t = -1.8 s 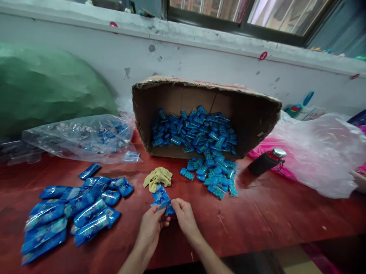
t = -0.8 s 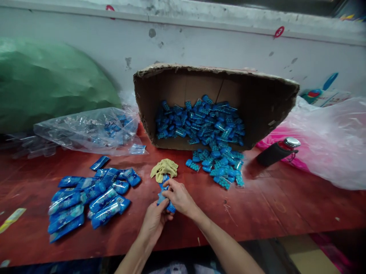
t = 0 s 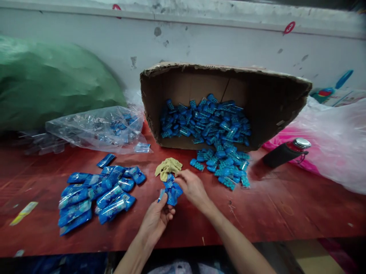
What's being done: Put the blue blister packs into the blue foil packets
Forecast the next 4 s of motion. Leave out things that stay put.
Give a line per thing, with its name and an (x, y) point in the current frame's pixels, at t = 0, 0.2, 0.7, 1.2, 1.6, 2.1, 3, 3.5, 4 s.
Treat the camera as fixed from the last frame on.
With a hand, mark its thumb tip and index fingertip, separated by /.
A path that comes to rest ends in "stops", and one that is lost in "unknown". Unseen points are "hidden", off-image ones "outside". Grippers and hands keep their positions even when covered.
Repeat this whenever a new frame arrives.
blue blister pack: (197, 164) (195, 162) (193, 168) (185, 190) (185, 193) (184, 197) (180, 204) (181, 205) (184, 207)
left hand: (169, 193)/(169, 199) (167, 195)/(168, 200) (166, 198)/(167, 203) (166, 196)/(169, 201) (166, 196)/(168, 203) (165, 196)/(167, 202) (168, 193)/(170, 195) (173, 194)/(173, 197) (180, 196)/(184, 197)
right hand: (178, 177)/(177, 175) (194, 167)/(193, 161) (190, 171)/(189, 165) (188, 190)/(190, 180) (188, 195)/(191, 183) (188, 202)/(193, 189) (183, 211)/(186, 200) (186, 208)/(187, 203) (183, 209)/(186, 204)

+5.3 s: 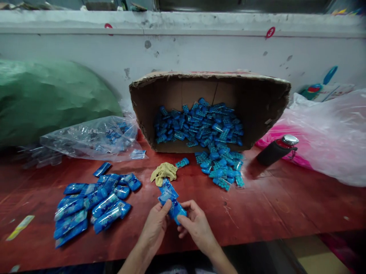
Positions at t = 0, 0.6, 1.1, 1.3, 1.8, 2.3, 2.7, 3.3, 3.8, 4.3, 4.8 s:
blue foil packet: (171, 205) (171, 204) (173, 209) (173, 207) (173, 206) (110, 180) hidden hidden hidden hidden hidden
left hand: (173, 199)/(176, 204) (174, 203)/(176, 203) (176, 210)/(178, 207) (177, 209)/(180, 207) (178, 207)/(182, 210) (129, 195)/(136, 190) (158, 199)/(158, 198) (169, 199)/(165, 199) (165, 197)/(161, 196) (170, 194)/(170, 197) (170, 193)/(169, 196)
right hand: (178, 215)/(179, 209) (176, 218)/(176, 210) (179, 230)/(177, 200) (177, 227)/(176, 201) (180, 216)/(178, 200) (172, 199)/(172, 190) (172, 199)/(171, 193) (172, 196)/(171, 196) (174, 193)/(173, 193) (170, 194)/(172, 199) (171, 191)/(173, 198)

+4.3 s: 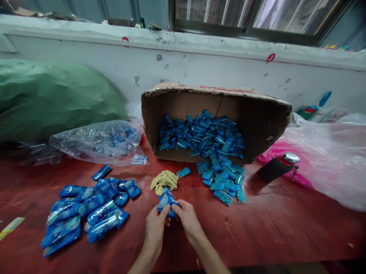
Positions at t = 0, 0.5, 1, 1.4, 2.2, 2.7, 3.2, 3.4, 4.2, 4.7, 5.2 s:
blue foil packet: (168, 207) (168, 205) (167, 206) (166, 208) (164, 206) (166, 208) (166, 213) (168, 213) (168, 214) (167, 213) (111, 187)
blue blister pack: (183, 173) (183, 173) (183, 173) (186, 181) (179, 212) (179, 214) (175, 221) (174, 219) hidden hidden hidden
left hand: (170, 205)/(169, 208) (170, 204)/(169, 206) (165, 204)/(163, 211) (162, 207)/(161, 212) (163, 205)/(163, 211) (166, 206)/(166, 208) (167, 209)/(168, 210) (170, 211)/(172, 210) (174, 212)/(176, 217) (169, 214)/(174, 214) (131, 194)/(134, 191)
right hand: (171, 204)/(173, 210) (171, 202)/(173, 209) (178, 182)/(176, 179) (184, 182)/(184, 179) (181, 212)/(179, 205) (178, 215)/(176, 207) (175, 228)/(172, 210) (175, 225)/(175, 209) (173, 224)/(170, 210) (172, 223)/(169, 208) (168, 188)/(169, 177)

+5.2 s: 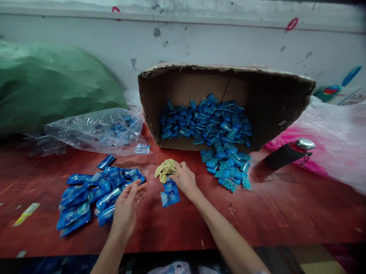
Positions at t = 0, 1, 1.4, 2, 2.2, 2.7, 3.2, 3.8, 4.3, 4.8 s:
blue foil packet: (170, 198) (170, 196) (171, 191) (175, 194) (168, 197) (165, 199) (172, 195) (176, 190) (179, 193) (176, 194)
left hand: (135, 183)/(138, 180) (162, 196)/(159, 192) (167, 196)/(161, 192) (177, 196)/(174, 201) (171, 198)/(169, 202) (166, 200)/(162, 203) (173, 196)/(172, 196) (181, 188)/(178, 194) (180, 195)/(177, 199) (174, 196)/(172, 202)
right hand: (172, 176)/(173, 166) (176, 193)/(177, 192) (179, 192)/(177, 192) (182, 186)/(178, 190) (181, 187)/(179, 190) (178, 192)/(176, 191) (174, 194)/(172, 198) (183, 190)/(181, 198) (207, 163)/(209, 161) (206, 175)/(202, 169)

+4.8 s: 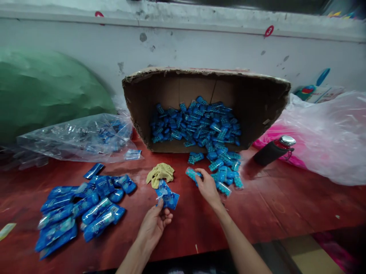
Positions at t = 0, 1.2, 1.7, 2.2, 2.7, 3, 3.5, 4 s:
blue foil packet: (168, 199) (167, 199) (166, 201) (166, 203) (165, 206) (169, 206) (168, 204) (171, 216)
blue blister pack: (193, 175) (182, 208) (180, 210) (178, 214) (177, 215) (178, 213) (177, 212) (177, 225)
left hand: (166, 201)/(164, 207) (164, 199)/(165, 202) (167, 200)/(167, 201) (171, 201)/(172, 204) (169, 203)/(173, 202) (174, 206)/(177, 203) (172, 203)/(174, 204) (173, 212)/(177, 209)
right hand: (197, 176)/(194, 171) (188, 210)/(182, 203) (184, 213)/(180, 208) (179, 215)/(180, 211) (177, 220)/(176, 207) (179, 215)/(178, 206) (180, 216)/(176, 208) (176, 234)/(173, 207)

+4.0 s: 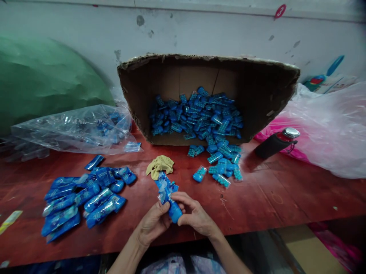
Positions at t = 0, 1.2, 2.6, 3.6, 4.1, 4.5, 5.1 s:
blue foil packet: (170, 205) (175, 198) (174, 202) (106, 175) stops
blue blister pack: (200, 174) (200, 174) (200, 174) (198, 174) (192, 179) (185, 193) (178, 195)
left hand: (171, 201)/(176, 199) (171, 192)/(175, 196) (175, 198)/(179, 201) (104, 190)/(85, 181) (182, 197)/(181, 187) (184, 195)/(186, 188) (179, 200)/(182, 194)
right hand: (175, 222)/(172, 197) (178, 205)/(177, 196) (180, 210)/(177, 194) (196, 174)/(198, 165) (194, 173)/(194, 169) (188, 188)/(181, 189) (180, 194)/(177, 192)

